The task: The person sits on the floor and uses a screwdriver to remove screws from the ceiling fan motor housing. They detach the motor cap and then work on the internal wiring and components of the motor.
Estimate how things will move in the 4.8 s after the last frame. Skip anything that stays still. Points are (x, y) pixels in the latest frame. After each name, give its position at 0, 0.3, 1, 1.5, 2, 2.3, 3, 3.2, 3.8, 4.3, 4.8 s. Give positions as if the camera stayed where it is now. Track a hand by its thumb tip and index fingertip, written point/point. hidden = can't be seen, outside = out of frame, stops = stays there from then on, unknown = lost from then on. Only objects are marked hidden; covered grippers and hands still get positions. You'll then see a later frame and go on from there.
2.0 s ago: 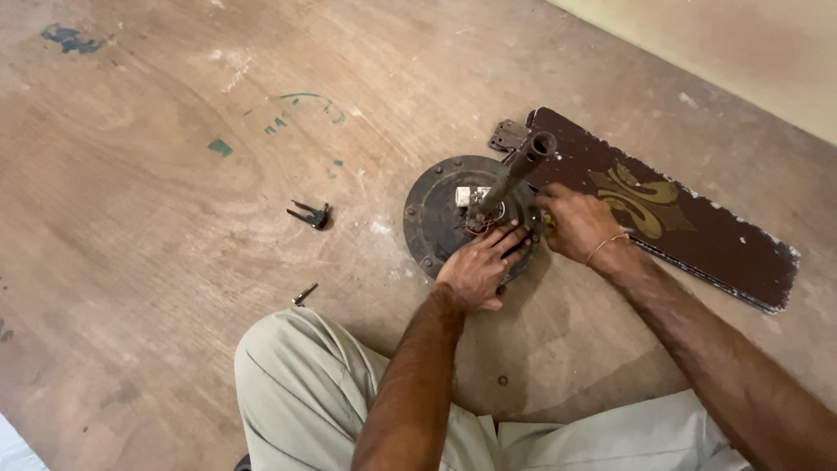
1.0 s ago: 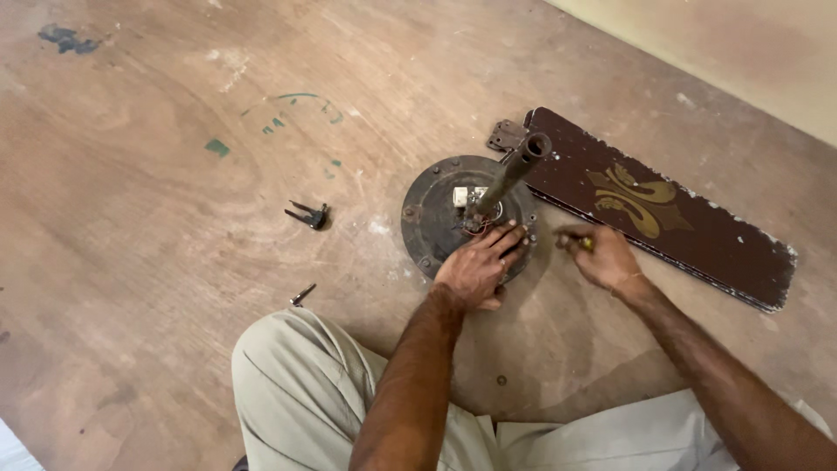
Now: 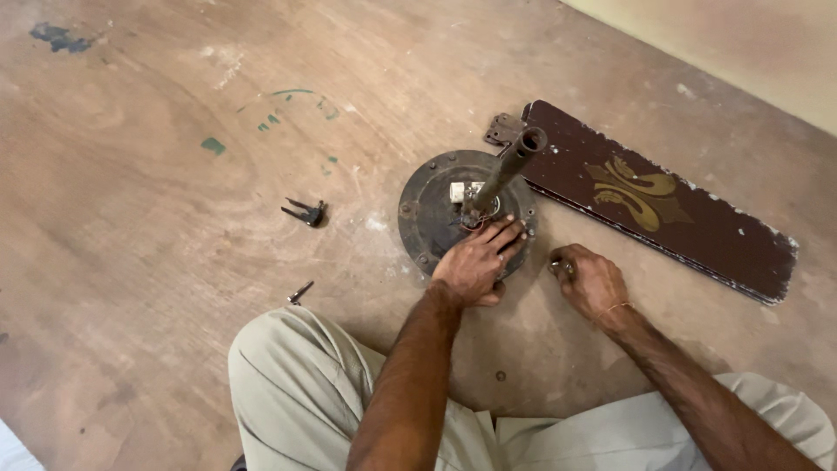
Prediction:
yellow screwdriver: (566, 267) (571, 258) (547, 235) (546, 235) (543, 234) (545, 234) (547, 235) stops
right hand: (559, 271)/(552, 262) (557, 259)/(555, 243) (542, 238)/(530, 217) (540, 238)/(526, 225) (544, 240)/(523, 225) (536, 237)/(534, 225) (536, 238)/(530, 223) (542, 241)/(525, 227) (549, 241)/(532, 226) (546, 244)/(526, 236) (539, 242)/(527, 226)

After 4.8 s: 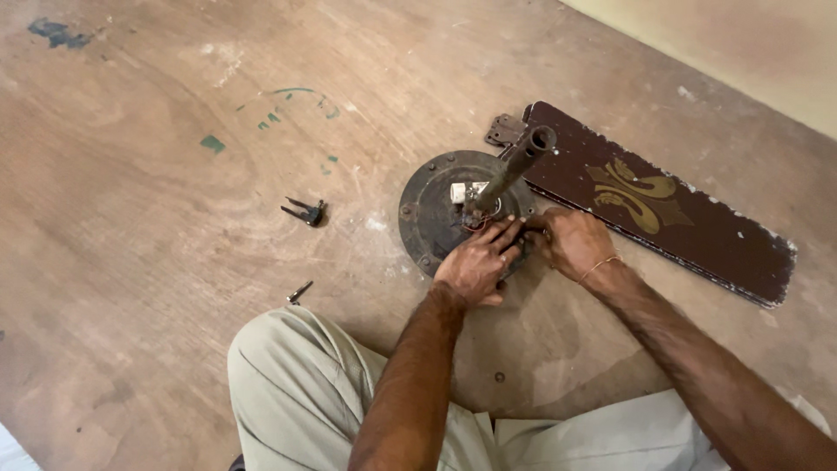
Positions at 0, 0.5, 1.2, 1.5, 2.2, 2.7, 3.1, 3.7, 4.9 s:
yellow screwdriver: (553, 235) (553, 235) (553, 235) (615, 235) (557, 279) (556, 286) (628, 178) (621, 163) (735, 258)
brown fan blade: (655, 205) (655, 205) (655, 205) (655, 205) (655, 205) (655, 205) (654, 193) (652, 191) (705, 248)
small silver screw: (528, 230) (529, 228) (532, 229) (528, 231) (542, 275) (536, 285) stops
right hand: (541, 242)/(529, 225) (541, 237)/(538, 223) (541, 241)/(540, 225) (551, 239)/(532, 229) (550, 284)/(544, 275) (545, 289)/(534, 280) (601, 193)/(620, 157) (602, 202)/(627, 142) (677, 269)/(634, 244)

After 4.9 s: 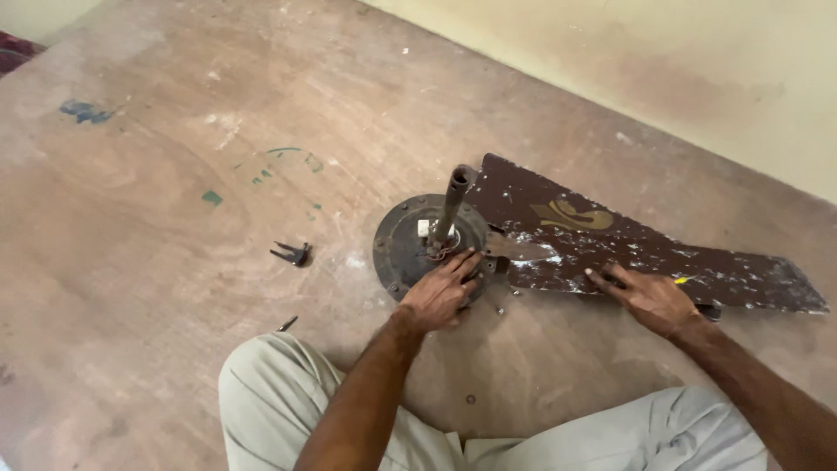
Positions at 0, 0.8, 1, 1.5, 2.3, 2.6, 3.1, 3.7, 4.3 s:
yellow screwdriver: (680, 280) (677, 293) (679, 299) (719, 279) (660, 238) (658, 235) (744, 215) (699, 267) hidden
brown fan blade: (647, 271) (631, 274) (634, 276) (640, 260) (663, 288) (659, 285) (638, 231) (631, 246) (626, 257)
left hand: (464, 317)/(478, 278) (470, 303)/(484, 253) (468, 302)/(484, 255) (466, 308)/(485, 239) (472, 306)/(479, 258) (470, 306)/(479, 252) (466, 313)/(478, 244) (471, 307)/(485, 243) (466, 307)/(486, 253)
right hand: (633, 293)/(592, 271) (619, 305)/(582, 277) (627, 302)/(584, 279) (643, 270)/(629, 256) (639, 254)/(642, 248) (639, 250)/(638, 241) (674, 243)/(641, 218) (648, 276)/(615, 252) (599, 308)/(594, 273)

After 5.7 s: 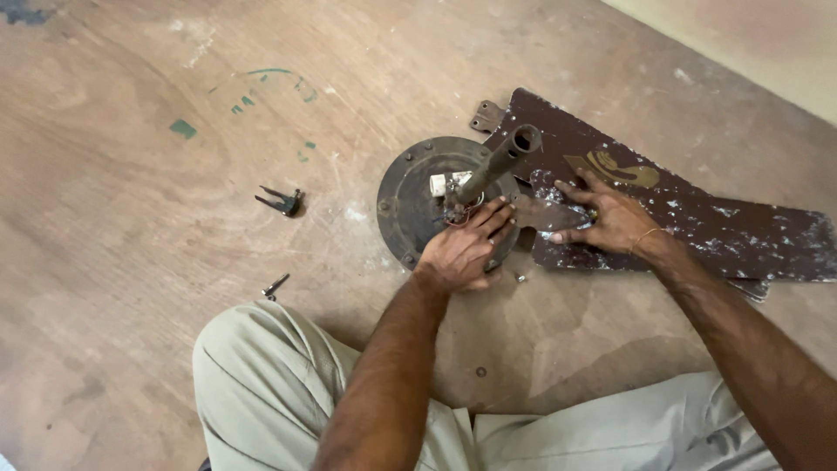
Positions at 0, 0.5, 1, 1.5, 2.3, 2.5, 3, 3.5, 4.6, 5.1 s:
yellow screwdriver: (592, 213) (592, 215) (592, 214) (603, 215) (620, 217) (617, 220) (624, 266) (631, 313) (590, 251) (561, 256)
brown fan blade: (674, 237) (676, 241) (674, 238) (669, 233) (666, 221) (670, 225) (675, 220) stops
right hand: (554, 245)/(560, 187) (557, 242)/(559, 190) (558, 246)/(559, 185) (609, 281)/(593, 189) (618, 270)/(584, 183) (619, 270)/(580, 182) (584, 255)/(595, 217) (560, 296)/(539, 263) (581, 187)/(572, 199) (546, 196)/(540, 181)

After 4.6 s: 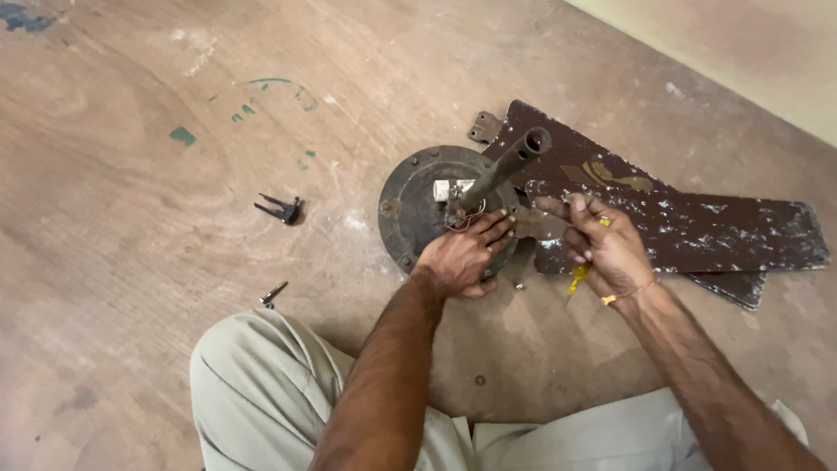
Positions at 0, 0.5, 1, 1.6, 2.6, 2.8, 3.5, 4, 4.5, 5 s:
yellow screwdriver: (586, 262) (558, 266) (597, 239) (604, 248) (559, 280) (569, 271) (600, 235) (599, 219) (599, 207) (606, 215)
small silver screw: (540, 203) (534, 202) (540, 203) (552, 202) (571, 199) (562, 195) (546, 204) (518, 213) stops
right hand: (578, 199)/(568, 210) (544, 207)/(537, 192) (546, 218)/(552, 196) (553, 218)/(564, 196) (587, 192)/(562, 206) (574, 201)/(565, 192) (561, 211)/(557, 195) (535, 217)/(526, 206) (537, 225)/(526, 216) (524, 214)/(530, 208)

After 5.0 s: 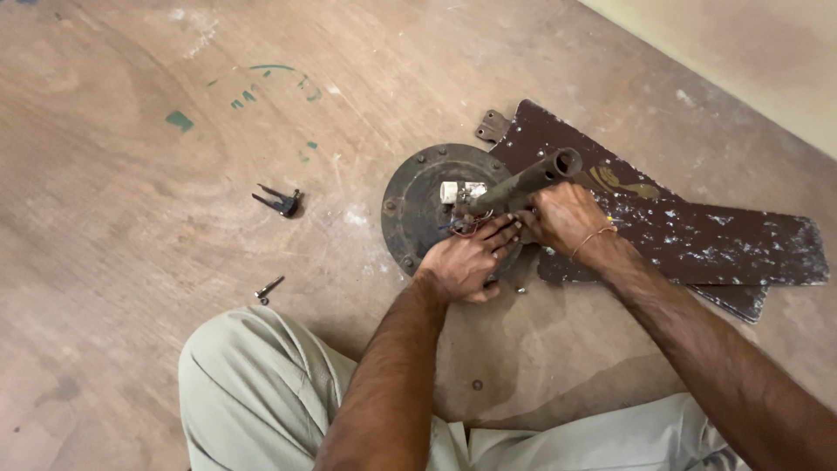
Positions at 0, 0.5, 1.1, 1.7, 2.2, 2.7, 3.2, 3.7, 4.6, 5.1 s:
yellow screwdriver: (609, 220) (609, 222) (609, 224) (608, 267) (608, 301) (593, 228) (594, 237) (608, 245) (614, 243) (622, 265)
small silver screw: (521, 289) (521, 289) (521, 289) (521, 289) (524, 293) (545, 214) (535, 222) (550, 211) (571, 201) (576, 214)
right hand: (526, 215)/(532, 209) (523, 202)/(545, 215) (523, 207)/(541, 216) (542, 288)/(536, 280) (537, 300)/(525, 290) (549, 219)/(549, 207) (545, 218)/(558, 204) (556, 218)/(563, 199) (573, 206)/(571, 189) (572, 217)/(592, 192)

